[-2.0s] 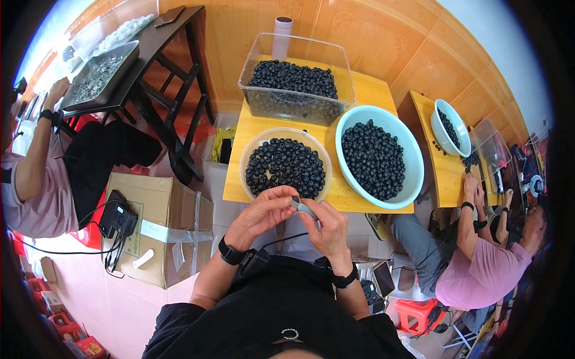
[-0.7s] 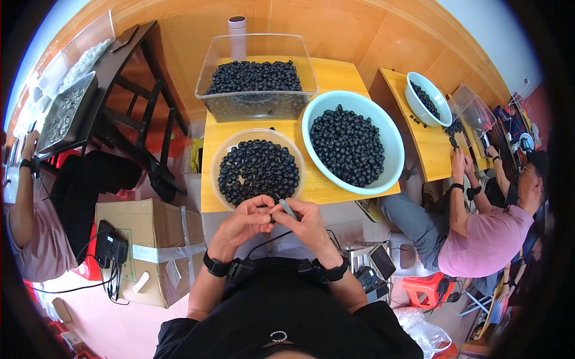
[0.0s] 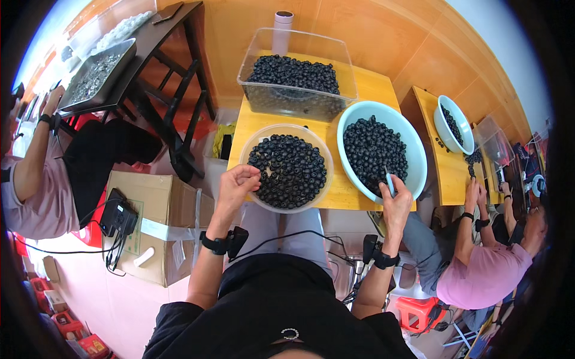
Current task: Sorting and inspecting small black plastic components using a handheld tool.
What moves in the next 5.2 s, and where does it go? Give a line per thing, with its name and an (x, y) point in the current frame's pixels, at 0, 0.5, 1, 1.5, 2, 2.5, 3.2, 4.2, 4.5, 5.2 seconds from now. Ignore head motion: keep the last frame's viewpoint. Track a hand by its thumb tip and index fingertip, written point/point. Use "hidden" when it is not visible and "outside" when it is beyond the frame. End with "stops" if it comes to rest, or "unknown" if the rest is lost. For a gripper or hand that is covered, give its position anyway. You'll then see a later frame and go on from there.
light blue utility knife: (391, 185) (388, 184) (332, 204) (313, 207) (313, 206) (330, 205) (316, 210) (397, 193) (396, 193) (375, 197)
small black plastic component: hidden hidden (299, 191) (300, 198) (300, 198) (301, 201) (299, 218) hidden hidden hidden
left hand: (256, 177)/(258, 171) (287, 183)/(284, 176) (291, 191)/(297, 184) (294, 197)/(296, 191) (293, 196)/(296, 192) (294, 200)/(295, 195) (295, 216)/(295, 207) (247, 176)/(246, 170) (261, 179)/(262, 171) (275, 183)/(277, 176)
right hand: (384, 184)/(389, 178) (380, 184)/(386, 180) (327, 206)/(328, 198) (311, 211)/(313, 203) (309, 211)/(312, 202) (320, 203)/(322, 196) (300, 215)/(300, 211) (390, 191)/(396, 186) (388, 192)/(394, 188) (370, 196)/(373, 187)

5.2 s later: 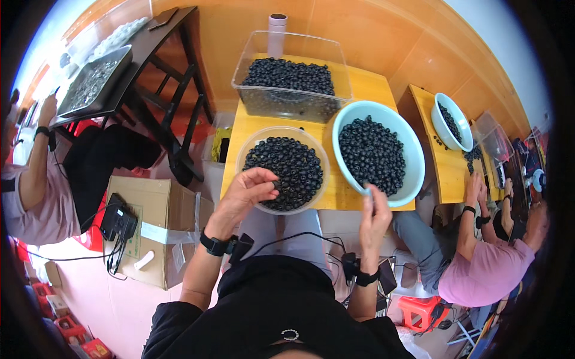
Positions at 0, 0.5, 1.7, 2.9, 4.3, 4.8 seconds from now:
light blue utility knife: (370, 197) (301, 210) (317, 210) (307, 219) (310, 217) (341, 214)
small black plastic component: (277, 184) (289, 200) (293, 208) (294, 210) (292, 225) (322, 213)
left hand: (270, 185)/(272, 178) (281, 199)/(285, 191) (286, 207)/(287, 199) (286, 209)/(289, 202) (289, 222)/(293, 210) (308, 218)/(309, 210)
right hand: (365, 195)/(369, 186) (299, 213)/(300, 202) (300, 215)/(303, 202) (300, 222)/(305, 214) (296, 224)/(295, 219) (325, 221)/(327, 210)

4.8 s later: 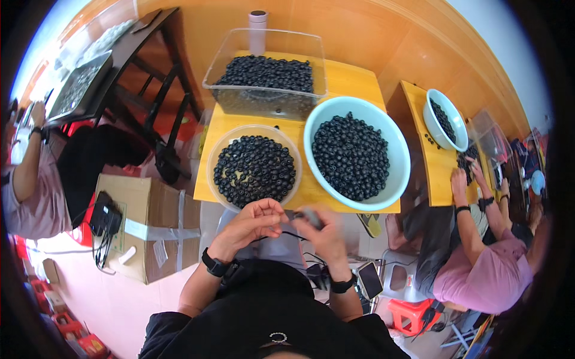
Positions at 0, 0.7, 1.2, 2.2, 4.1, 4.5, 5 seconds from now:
light blue utility knife: (313, 218) (344, 181) (338, 182) (343, 185) (422, 212) (432, 158) (512, 50)
left hand: (277, 220)/(280, 212) (214, 190)/(210, 181) (223, 192)/(216, 170) (213, 189)/(199, 169) (189, 187)/(190, 186) (184, 241)/(181, 230) unknown
right hand: (295, 224)/(298, 213) (336, 185)/(341, 176) (334, 182)/(336, 177) (339, 185)/(341, 179) (424, 279)/(502, 151) (490, 269)/(547, 168) unknown

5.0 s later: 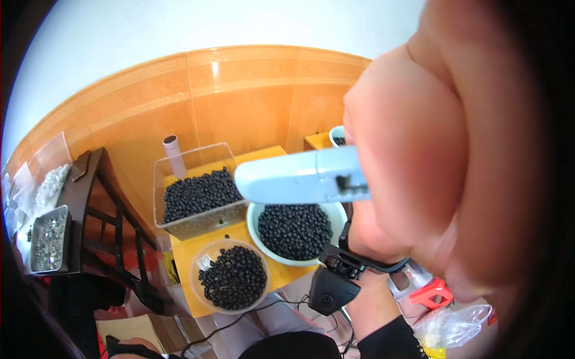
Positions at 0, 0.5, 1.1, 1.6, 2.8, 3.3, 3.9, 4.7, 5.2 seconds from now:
light blue utility knife: (323, 175) (337, 162) (325, 179) (310, 186) (302, 208) (268, 272) (306, 290) (316, 257) (300, 287)
right hand: (441, 155)/(449, 26) (460, 126)/(463, 11) (447, 145)/(454, 13) (422, 150)/(439, 14) (374, 206)/(395, 36) (313, 288)/(331, 79) (305, 316)/(314, 135) (291, 266)/(288, 259) (283, 292)/(280, 291)

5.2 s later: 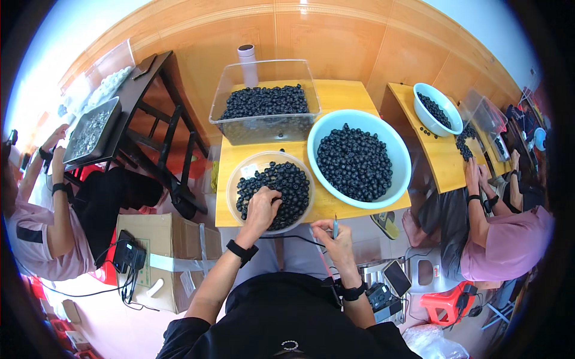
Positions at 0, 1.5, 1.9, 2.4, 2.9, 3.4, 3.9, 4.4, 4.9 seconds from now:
light blue utility knife: (335, 231) (279, 223) (279, 223) (301, 211) (285, 229) (367, 182) (348, 211) (322, 223) (301, 226)
small black plastic component: hidden (261, 216) (263, 218) (263, 221) (271, 233) hidden hidden hidden hidden
left hand: (278, 201)/(278, 194) (253, 215)/(257, 208) (255, 217)/(256, 213) (256, 222)/(258, 218) (266, 233)/(267, 223) (251, 214)/(250, 209) (286, 216)/(283, 210) (277, 212)/(282, 202) (278, 217)/(282, 209)
right hand: (315, 229)/(313, 227) (274, 228)/(276, 218) (276, 228)/(276, 219) (295, 212)/(295, 204) (270, 240)/(271, 230) (356, 184)/(363, 171) (340, 210)/(344, 203) (315, 222)/(315, 214) (294, 230)/(297, 219)

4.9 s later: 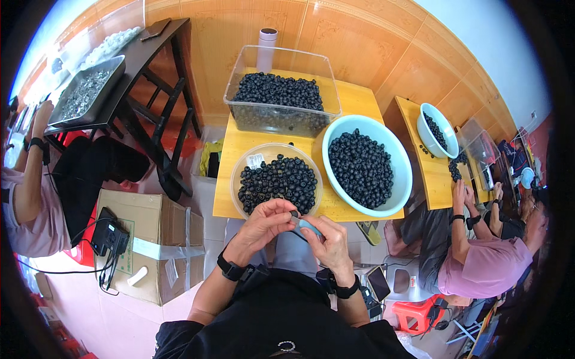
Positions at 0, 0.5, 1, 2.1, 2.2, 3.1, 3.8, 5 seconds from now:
light blue utility knife: (309, 227) (308, 228) (325, 221) (303, 229) (303, 228) (342, 212) (342, 212) (303, 225)
small black plastic component: (294, 215) (293, 217) (291, 222) (290, 222) (290, 222) (331, 207) hidden hidden
left hand: (287, 215)/(292, 207) (286, 216)/(288, 211) (284, 221)/(287, 216) (282, 220)/(286, 216) (281, 219)/(285, 215) (267, 215)/(267, 210) (248, 206)/(249, 201) (273, 214)/(279, 206)
right hand: (302, 230)/(305, 219) (303, 229)/(306, 219) (320, 220)/(321, 213) (299, 233)/(302, 222) (298, 232)/(301, 221) (332, 215)/(336, 204) (336, 210)/(340, 203) (298, 228)/(298, 217)

